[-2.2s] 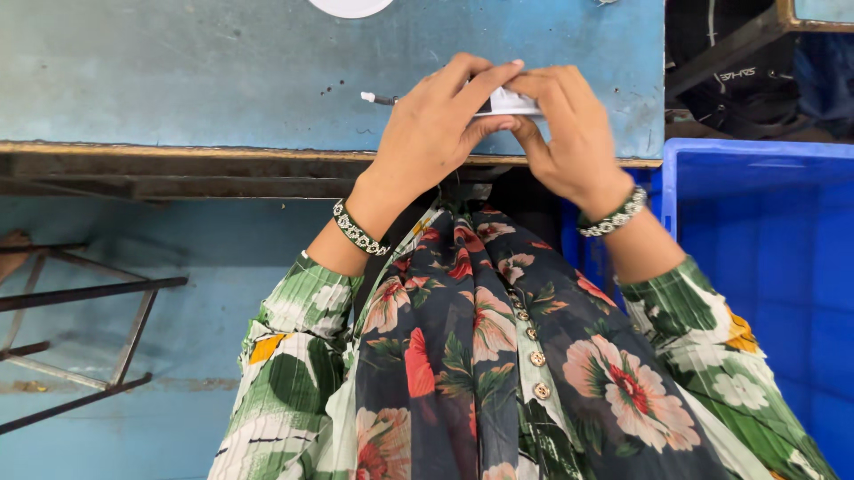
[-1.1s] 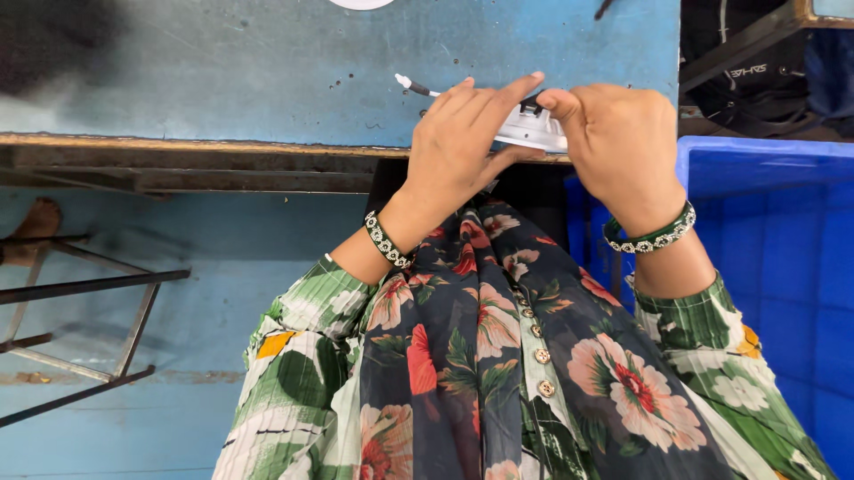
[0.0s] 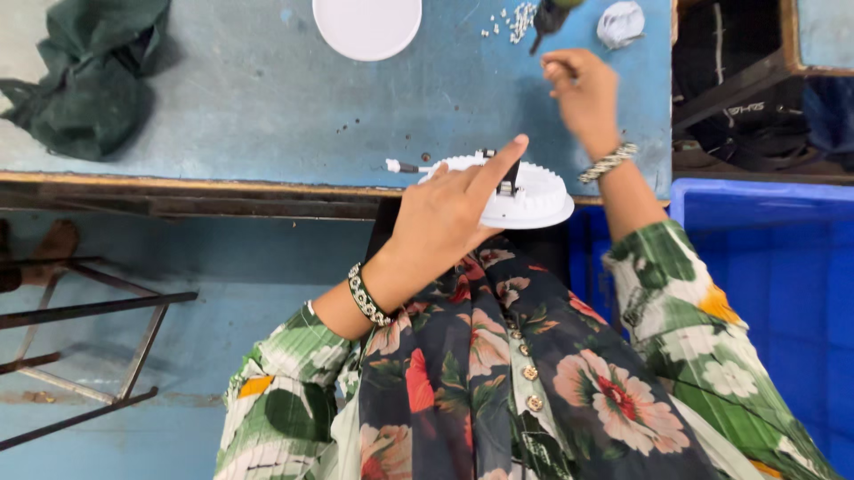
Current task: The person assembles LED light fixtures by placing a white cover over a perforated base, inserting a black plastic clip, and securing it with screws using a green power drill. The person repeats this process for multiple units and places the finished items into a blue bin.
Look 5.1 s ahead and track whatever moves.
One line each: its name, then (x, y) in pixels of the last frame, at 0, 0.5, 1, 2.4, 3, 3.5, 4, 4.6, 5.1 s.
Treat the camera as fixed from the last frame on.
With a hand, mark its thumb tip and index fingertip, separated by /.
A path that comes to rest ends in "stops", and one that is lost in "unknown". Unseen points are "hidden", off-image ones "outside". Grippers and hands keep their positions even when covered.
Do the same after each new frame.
white round LED light fixture with black clip: (504, 195) (502, 190) (507, 189) (512, 197) (510, 187) (515, 192) (522, 201) (514, 195) (514, 197)
green power drill: (552, 13) (552, 13) (552, 13) (552, 13) (552, 13) hidden hidden (704, 182) (700, 183)
left hand: (506, 228)/(519, 137) (510, 219)/(518, 128) (511, 220)/(522, 129) (516, 213)/(545, 137) (514, 202)/(537, 122) (512, 212)/(538, 124) (519, 224)/(545, 133) (517, 219)/(549, 137) (517, 218)/(550, 140)
right hand: (553, 63)/(548, 55) (513, 66)/(510, 65) (563, 85)/(568, 78) (535, 210)/(542, 195) (544, 192)/(552, 171) (667, 0)/(666, 16) unknown

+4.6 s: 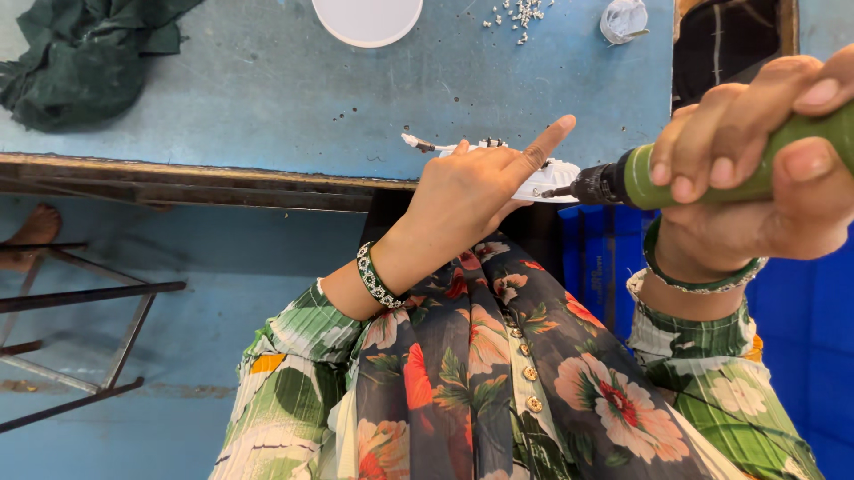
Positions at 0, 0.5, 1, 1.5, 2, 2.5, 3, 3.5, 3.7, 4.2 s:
green power drill: (714, 167) (702, 166) (696, 170) (695, 174) (704, 177) (716, 189) (715, 188) (713, 184) (711, 188) (702, 186)
left hand: (524, 202)/(563, 116) (524, 202)/(564, 120) (524, 198)/(557, 110) (525, 195)/(552, 106) (526, 199)/(564, 121) (522, 191)/(591, 131) (527, 190)/(584, 122) (533, 189)/(584, 119) (532, 186)/(582, 120) (525, 185)/(573, 113)
right hand: (809, 150)/(805, 103) (826, 147)/(811, 96) (836, 158)/(772, 167) (838, 167)/(775, 176) (848, 202)/(785, 184) (833, 233)/(783, 206) (835, 252)/(778, 213) (852, 270)/(779, 209) (853, 255)/(777, 212) (823, 208)/(758, 206)

